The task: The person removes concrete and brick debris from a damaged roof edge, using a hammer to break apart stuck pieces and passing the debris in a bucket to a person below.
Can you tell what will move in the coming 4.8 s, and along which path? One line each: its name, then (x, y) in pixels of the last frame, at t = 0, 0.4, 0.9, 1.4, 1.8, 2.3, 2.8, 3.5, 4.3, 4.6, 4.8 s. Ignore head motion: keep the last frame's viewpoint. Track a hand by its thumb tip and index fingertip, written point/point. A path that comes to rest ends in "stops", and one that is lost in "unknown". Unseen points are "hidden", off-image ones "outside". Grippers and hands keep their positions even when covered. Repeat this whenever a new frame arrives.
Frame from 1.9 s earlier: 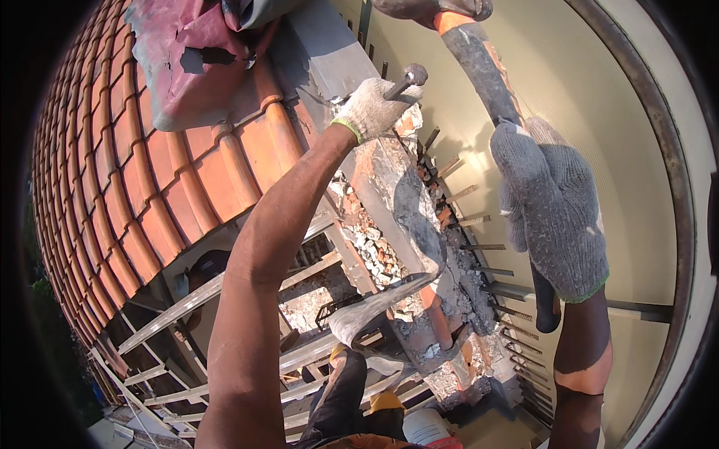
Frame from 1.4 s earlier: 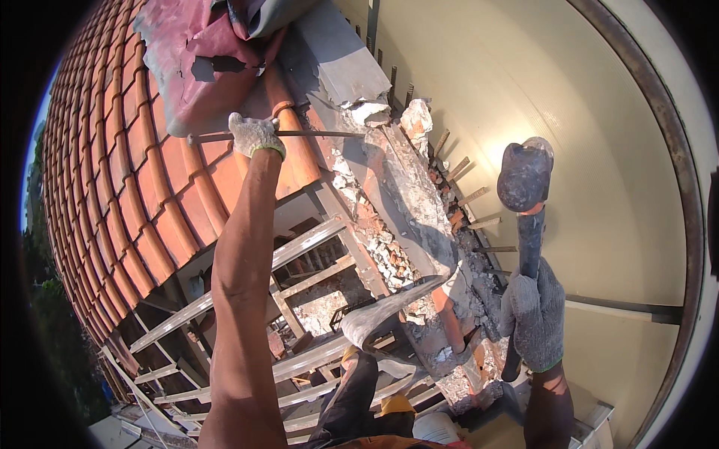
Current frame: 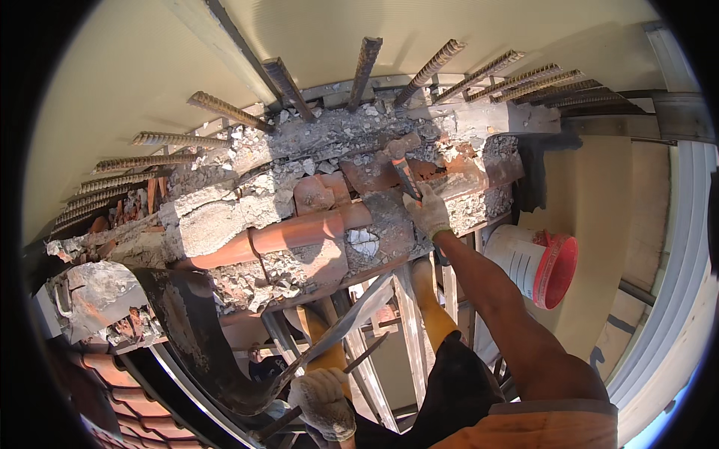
hammer with black and orange handle: (407, 180) (418, 177) (419, 173) (419, 173) hidden hidden hidden hidden hidden hidden hidden
long steel chisel: (326, 387) (352, 332) (411, 181) (409, 160) hidden hidden hidden hidden hidden hidden hidden
long grey flashing strip: (197, 331) (197, 331) (197, 331) (197, 331) (197, 331) (197, 331) (137, 274) (146, 290) (149, 309) (173, 250) (215, 298)
left hand: (299, 383)/(319, 397) (285, 328)/(325, 356) (371, 183)/(378, 197) (327, 345)/(329, 341) (278, 423)/(284, 423) (190, 377)/(174, 379) (202, 379)/(199, 378) stops
right hand: (406, 198)/(418, 192) (430, 181)/(430, 166) (433, 184)/(435, 175) (425, 177)/(425, 151) (307, 238)/(303, 204) (83, 285)/(69, 254) (80, 288)/(80, 256) (91, 299)/(87, 275) (93, 316)/(92, 301) (149, 361)/(146, 351) (141, 364)/(133, 349)

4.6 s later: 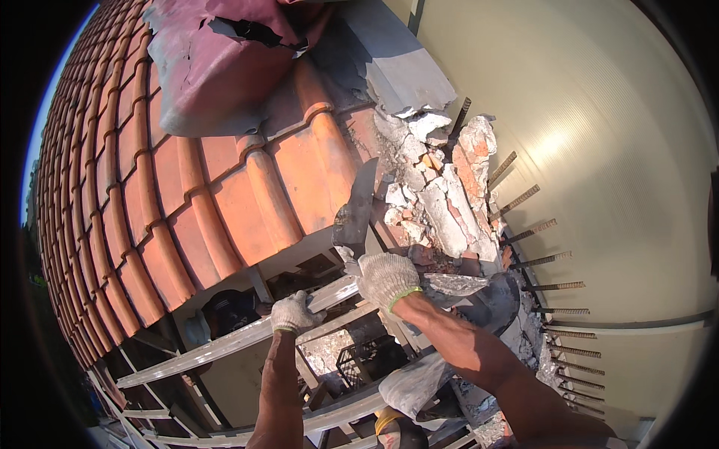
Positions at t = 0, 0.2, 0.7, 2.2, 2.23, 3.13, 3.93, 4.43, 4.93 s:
long grey flashing strip: (489, 301) (479, 352) (530, 348) (343, 381) (344, 381) (351, 360) (338, 330) (333, 342) hidden
left hand: (325, 318)/(308, 302) (318, 315)/(299, 298) (394, 379)/(355, 356) (325, 428)/(313, 428) (321, 426)/(308, 428) (296, 426)/(281, 442) (295, 425)/(279, 440) (292, 425)/(280, 441) (288, 421)/(279, 439)
right hand: (370, 270)/(376, 263) (401, 281)/(413, 267) (580, 360)/(591, 343) (359, 381)/(360, 362) (355, 382)/(354, 366) (332, 341)/(329, 335) (355, 350)/(364, 326) (356, 335)/(357, 326) (358, 394)/(357, 381)

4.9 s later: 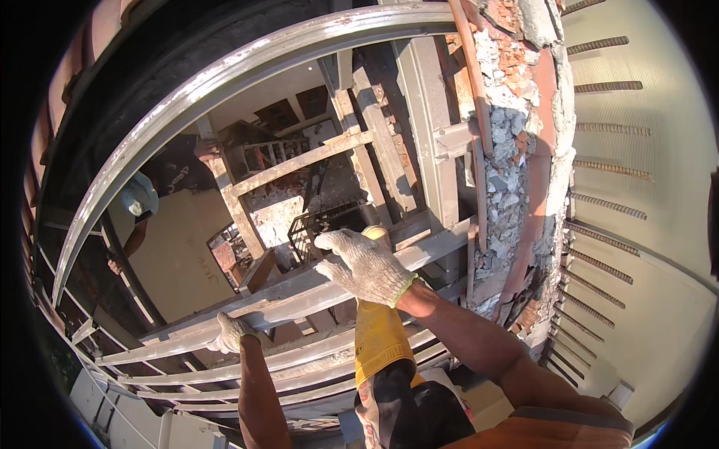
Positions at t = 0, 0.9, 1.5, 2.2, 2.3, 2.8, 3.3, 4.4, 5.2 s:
flat pale concrete chunk: hidden (536, 73) (535, 69) (565, 76) (577, 90) (451, 381) (427, 434) hidden hidden
thick grey concrete chunk: hidden (549, 192) (549, 192) (549, 192) (549, 192) (549, 192) (549, 192) (523, 185) (542, 180)
left hand: (221, 310)/(213, 339) (520, 158)/(519, 105) (530, 76)/(531, 12) (568, 73)/(572, 36) (557, 59)/(567, 34) (489, 3)/outside outside (508, 73)/(554, 42) (516, 139)/(542, 121)
right hand: (330, 265)/(330, 240) (542, 95)/(555, 97) (544, 93)/(553, 96) (583, 100)/(578, 103) (599, 120)/(584, 123) (463, 395)/(450, 399) (447, 435)/(440, 440) (538, 156)/(541, 151) (539, 162)/(554, 149)

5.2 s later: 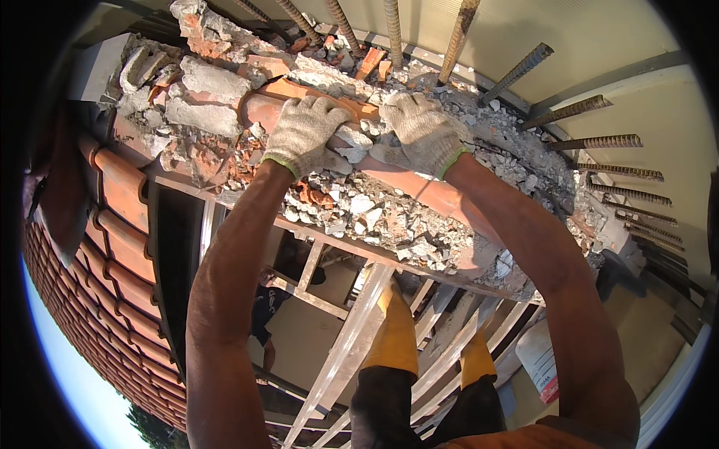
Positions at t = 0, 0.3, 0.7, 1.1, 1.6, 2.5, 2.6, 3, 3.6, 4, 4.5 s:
thick grey concrete chunk: (407, 152) (405, 154) (424, 164) (422, 154) (481, 150) (577, 390) (571, 379) hidden hidden hidden hidden
left hand: (339, 164)/(345, 117) (332, 166)/(339, 113) (333, 161)/(340, 113) (327, 154)/(344, 113) (340, 173)/(335, 120) (372, 234)/(337, 200) (371, 234)/(336, 198) (391, 242)/(359, 213) (277, 170)/(231, 181) (287, 174)/(248, 181) (281, 175)/(243, 183)
right hand: (378, 151)/(389, 111) (379, 164)/(376, 115) (384, 150)/(377, 110) (389, 150)/(388, 111) (467, 137)/(474, 95) (571, 387)/(583, 380) (567, 382)/(575, 376) (545, 290)/(552, 280) (245, 121)/(253, 73) (230, 118)/(254, 69) (227, 133)/(233, 61)

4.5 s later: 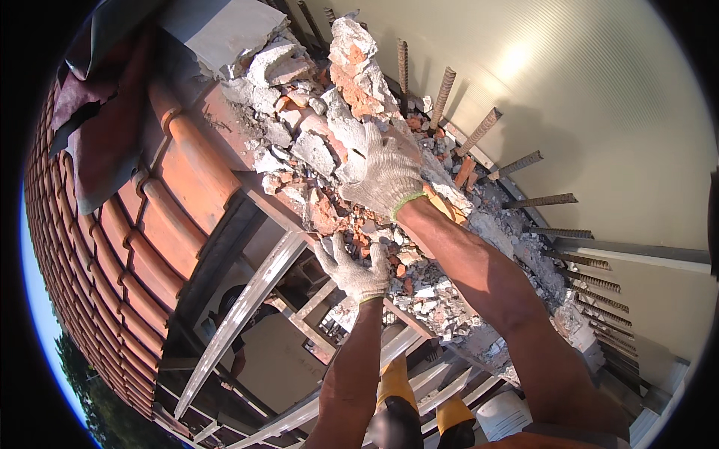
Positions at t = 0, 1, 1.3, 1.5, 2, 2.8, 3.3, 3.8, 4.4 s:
elongated white mortar chunk: (354, 146) (526, 446) hidden hidden hidden hidden hidden hidden hidden
broken orange tile fragment: hidden hidden (386, 138) (386, 138) (390, 147) (421, 162) (527, 395) hidden hidden
left hand: (373, 244)/(332, 236) (346, 217)/(317, 204) (365, 228)/(325, 223) (364, 244)/(329, 240) (378, 249)/(343, 242) (374, 250)/(339, 243) (342, 228)/(307, 227) (342, 207)/(309, 199) (334, 255)/(332, 248)
right hand: (345, 193)/(371, 127) (523, 445)/(529, 444) (525, 403)/(529, 398) (484, 299)/(494, 285) (397, 148)/(402, 137) (438, 168)/(446, 146) (529, 405)/(532, 403) (527, 448)/(524, 448) (389, 206)/(397, 174)

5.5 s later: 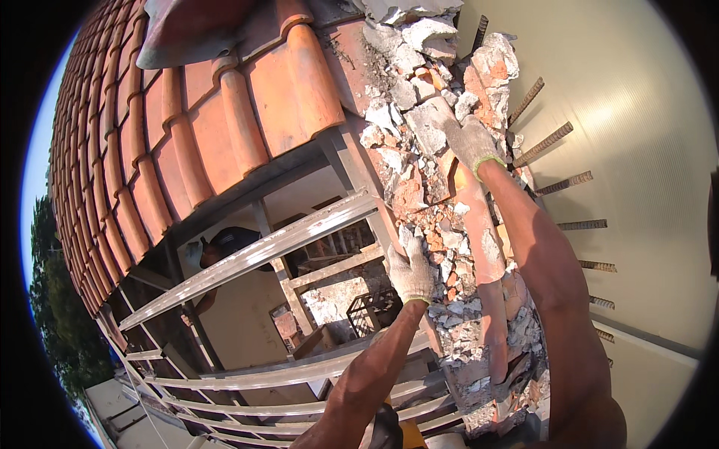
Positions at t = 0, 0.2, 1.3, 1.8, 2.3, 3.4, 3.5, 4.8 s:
terracotta roof tile topped with rubble: (421, 137) (426, 139) (398, 145) (389, 150) (397, 147) (394, 138) (406, 136) (361, 221)
left hand: (417, 238)/(405, 238) (415, 238)/(381, 237) (428, 83)/(436, 66) (349, 161)/(340, 167) (369, 167)/(352, 181) (372, 151)/(360, 157) (371, 149)/(358, 149) (336, 248)/(326, 244)
right hand: (446, 120)/(467, 125) (450, 121)/(470, 129) (426, 132)/(445, 154) (420, 151)/(422, 142) (432, 139)/(440, 151) (434, 133)/(443, 158) (434, 131)/(444, 157) (387, 188)/(422, 197)

